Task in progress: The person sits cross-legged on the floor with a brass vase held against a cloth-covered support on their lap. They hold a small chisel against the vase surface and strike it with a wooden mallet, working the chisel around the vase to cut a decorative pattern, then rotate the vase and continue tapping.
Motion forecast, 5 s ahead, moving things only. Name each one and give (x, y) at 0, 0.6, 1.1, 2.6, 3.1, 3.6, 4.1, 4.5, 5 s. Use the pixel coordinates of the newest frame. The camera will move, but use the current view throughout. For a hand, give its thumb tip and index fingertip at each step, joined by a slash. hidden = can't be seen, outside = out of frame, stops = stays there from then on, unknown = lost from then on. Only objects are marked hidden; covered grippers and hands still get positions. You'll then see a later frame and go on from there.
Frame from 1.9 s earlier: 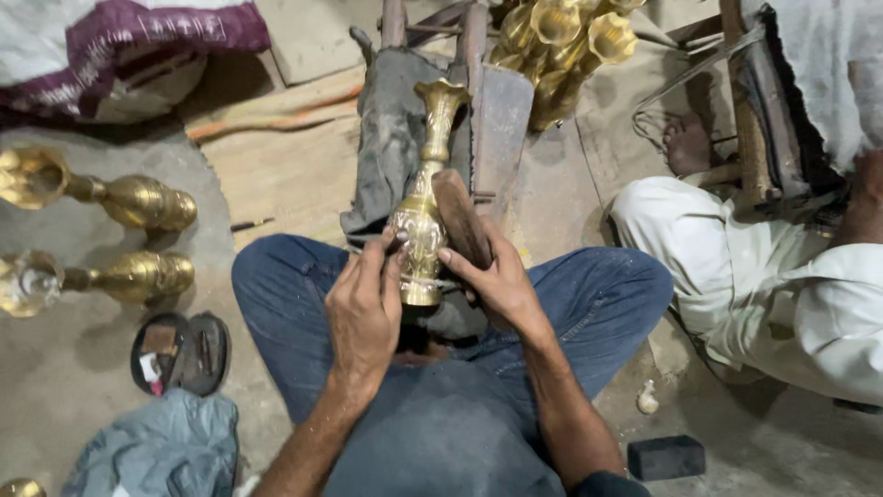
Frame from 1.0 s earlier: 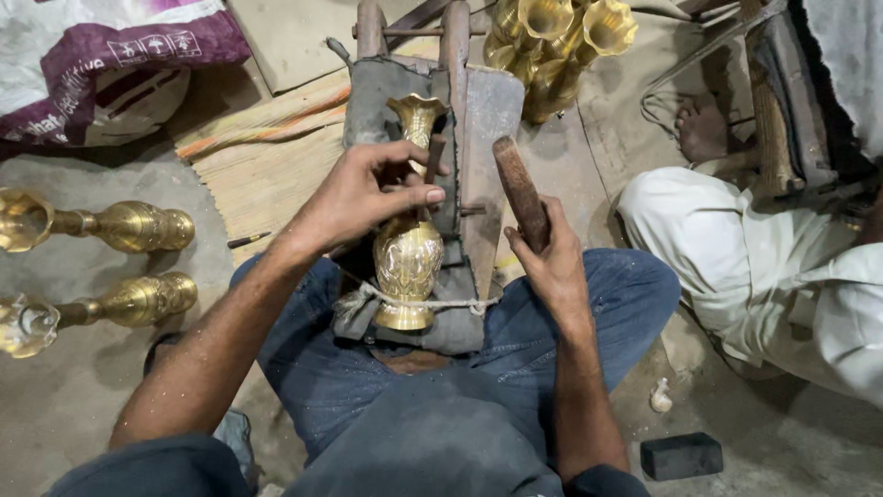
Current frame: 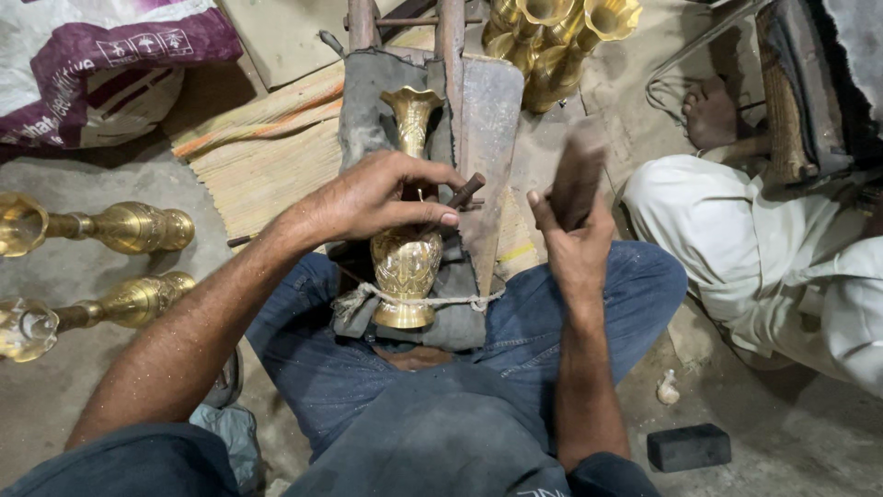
engraved brass vase: (408, 237) (406, 235) (404, 233) (403, 238) (402, 241) (401, 238) (400, 241) (401, 235) (400, 220)
small metal chisel: (464, 193) (465, 194) (458, 193) (440, 192) (433, 197) (428, 197) (418, 198) (405, 196) (343, 208)
wooden mallet: (575, 186) (520, 193) (516, 185) (538, 151) (493, 178) (503, 176) (529, 161) (472, 167) (428, 114)
left hand: (449, 227)/(462, 196) (451, 229)/(464, 199) (446, 227)/(460, 190) (431, 225)/(438, 193) (426, 227)/(434, 192) (417, 229)/(427, 190) (409, 231)/(419, 198) (402, 226)/(407, 196) (371, 214)/(358, 216)
right hand: (531, 198)/(551, 187) (532, 209)/(545, 193) (527, 212)/(545, 189) (518, 199)/(533, 190) (521, 209)/(526, 177) (513, 203)/(525, 183) (514, 195)/(525, 170) (509, 191)/(510, 154) (481, 133)/(466, 90)

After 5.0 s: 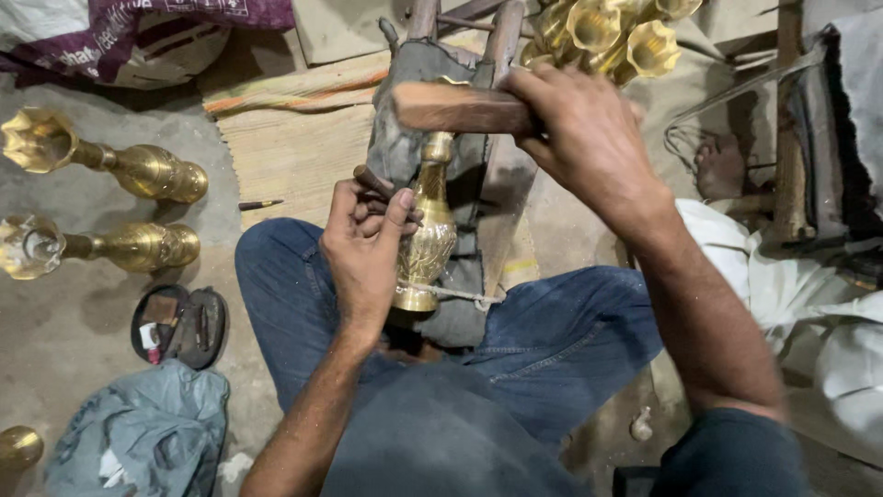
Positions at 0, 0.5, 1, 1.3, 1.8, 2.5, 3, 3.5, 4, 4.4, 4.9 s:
engraved brass vase: (430, 207) (435, 207) (438, 222) (435, 218) (438, 214) (444, 222) (440, 227) (435, 220) (436, 219) stops
small metal chisel: (378, 185) (383, 197) (392, 211) (397, 218) (397, 191) (428, 176) (444, 174) (452, 171) (457, 165) (462, 168) (463, 172)
wooden mallet: (476, 110) (455, 107) (484, 148) (463, 145) (448, 115) (493, 117) (522, 141) (511, 123) (536, 91) (551, 96) (521, 127)
left hand: (405, 196)/(390, 196) (408, 208)/(388, 191) (415, 218)/(387, 198) (416, 208)/(395, 204) (423, 205)/(402, 196) (446, 201)/(425, 183) (458, 203)/(433, 184) (460, 200)/(439, 165) (463, 197)/(445, 166) (468, 199)/(456, 165) (470, 204)/(452, 160)
right hand: (522, 138)/(517, 94) (478, 94)/(482, 73) (504, 135)/(476, 95) (496, 136)/(479, 93) (503, 122)/(498, 91) (538, 126)/(539, 94) (552, 151)/(555, 118) (535, 157)/(541, 119) (524, 157)/(531, 121) (540, 159)/(549, 127) (532, 161)/(542, 127)

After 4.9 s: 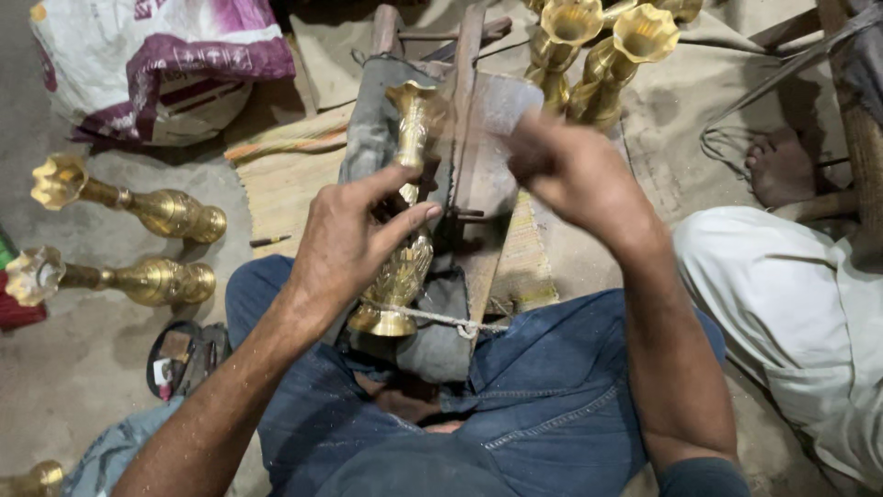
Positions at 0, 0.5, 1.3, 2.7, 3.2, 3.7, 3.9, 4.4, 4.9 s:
engraved brass vase: (407, 237) (404, 225) (405, 191) (402, 196) (401, 200) (405, 170) (407, 174) (404, 178) (408, 192)
small metal chisel: (426, 179) (433, 201) (429, 212) (420, 214) (415, 226) (399, 247) (397, 251) (394, 243) (436, 213)
wooden mallet: (497, 131) (486, 155) (541, 109) (485, 163) (521, 129) (485, 198) (481, 200) (485, 196) (516, 193)
left hand: (435, 212)/(416, 169) (431, 232)/(424, 201) (429, 242)/(427, 199) (424, 246)/(416, 210) (418, 253)/(410, 221) (418, 251)/(408, 226) (421, 259)/(409, 233) (407, 256)/(398, 233) (436, 254)/(433, 212)
right hand: (514, 167)/(520, 128) (513, 167)/(522, 140) (484, 160)/(508, 141) (508, 176)/(518, 141) (507, 183)/(526, 159) (516, 191)/(515, 171) (517, 192)/(519, 165) (532, 189)/(534, 167) (524, 237)/(536, 183)

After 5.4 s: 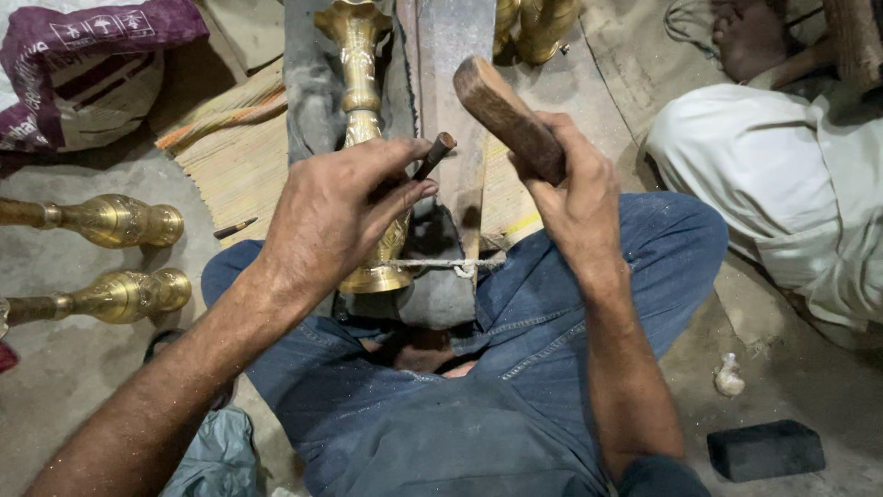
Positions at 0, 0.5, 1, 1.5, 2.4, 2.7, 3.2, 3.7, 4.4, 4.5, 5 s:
engraved brass vase: (363, 130) (360, 127) (360, 128) (360, 130) (359, 134) (361, 139) (358, 139) (358, 142) (351, 142) (352, 139) (342, 144)
small metal chisel: (432, 157) (441, 153) (439, 158) (439, 164) (442, 179) (441, 184) (432, 193) (440, 203) (433, 209) (427, 213) (425, 219)
wooden mallet: (513, 121) (540, 108) (513, 140) (564, 150) (592, 151) (571, 162) (518, 181) (549, 185) (601, 190) (521, 200) (529, 209)
left hand: (428, 193)/(423, 154) (435, 185)/(426, 153) (431, 193)/(430, 150) (433, 199)/(430, 158) (433, 214)/(436, 173) (429, 217)/(432, 174) (424, 222)/(432, 182) (422, 231)/(438, 188) (412, 238)/(428, 196) (410, 240)/(425, 202) (400, 248)/(421, 212)
right hand: (514, 157)/(535, 118) (524, 159)/(540, 149) (519, 172)/(540, 149) (532, 170)/(537, 156) (531, 166)/(552, 162) (533, 177)/(549, 169) (542, 179)/(554, 170) (532, 178)/(551, 172) (539, 176)/(556, 180) (538, 184)/(554, 182) (531, 185)/(541, 179)

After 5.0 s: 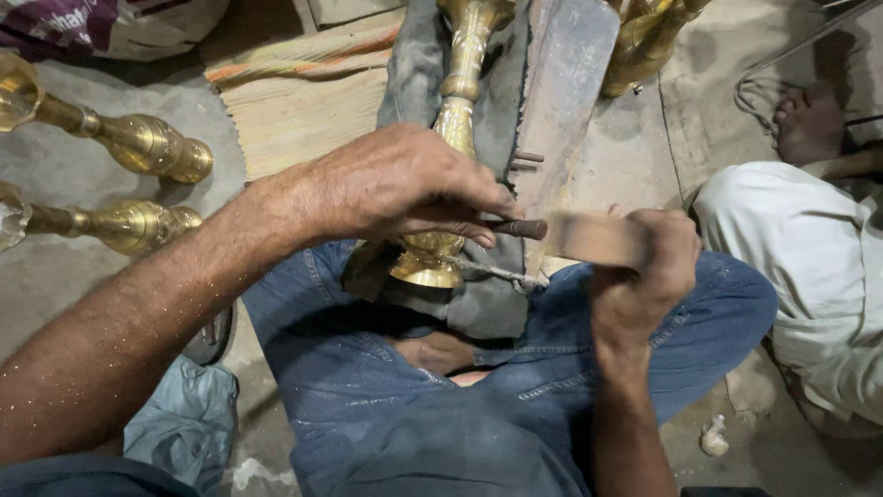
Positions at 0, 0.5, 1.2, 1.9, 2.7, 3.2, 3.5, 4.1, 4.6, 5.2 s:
engraved brass vase: (453, 131) (448, 134) (463, 145) (498, 156) (503, 140) (494, 141) (499, 140) (498, 147) (496, 148) (494, 156)
small metal chisel: (515, 228) (501, 227) (471, 253) (407, 173) (525, 177) (493, 201) (532, 178) (530, 194) (516, 199) (524, 205)
wooden mallet: (603, 240) (695, 261) (494, 58) (611, 159) (621, 168) (613, 183) (685, 145) (653, 173) (618, 188) (611, 193)
left hand: (484, 250)/(509, 219) (471, 251)/(506, 220) (500, 262)/(488, 247) (436, 197)/(422, 153) (518, 215)/(522, 168) (516, 224)/(519, 181) (521, 214)/(526, 167) (514, 230)/(526, 183) (512, 225)/(520, 183) (509, 235)/(523, 192)
right hand: (610, 217)/(625, 213) (610, 211)/(625, 223) (494, 128)/(548, 44) (571, 195)/(609, 185) (649, 201)/(676, 158) (670, 218)/(692, 171) (681, 201)/(699, 166) (657, 203)/(689, 171) (665, 212)/(681, 176) (644, 218)/(671, 195)

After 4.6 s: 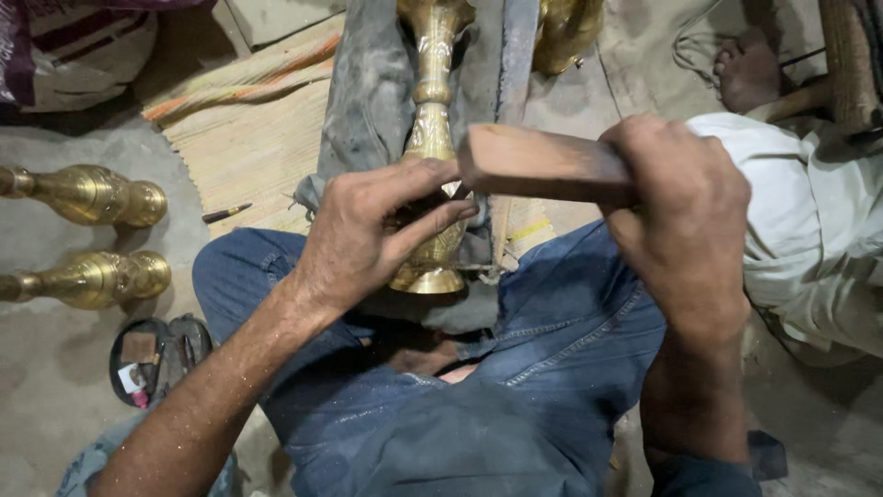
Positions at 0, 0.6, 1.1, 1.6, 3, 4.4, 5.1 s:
engraved brass vase: (430, 145) (430, 154) (428, 153) (427, 155) (421, 158) (428, 159) (405, 147)
small metal chisel: (459, 192) (467, 196) (454, 208) (466, 207) (384, 222) (357, 137) (308, 56)
wooden mallet: (555, 166) (552, 171) (552, 181) (595, 179) (537, 170) (480, 46) (386, 208)
left hand: (460, 218)/(460, 175) (458, 228)/(464, 184) (452, 235)/(461, 191) (450, 242)/(462, 195) (388, 213)/(391, 188) (387, 166)/(374, 136) (347, 65)/(339, 47)
right hand: (604, 181)/(609, 145) (587, 190)/(606, 164) (602, 193)/(607, 158) (591, 183)/(619, 146) (522, 197)/(548, 152) (492, 132)/(500, 85) (400, 253)/(417, 169)

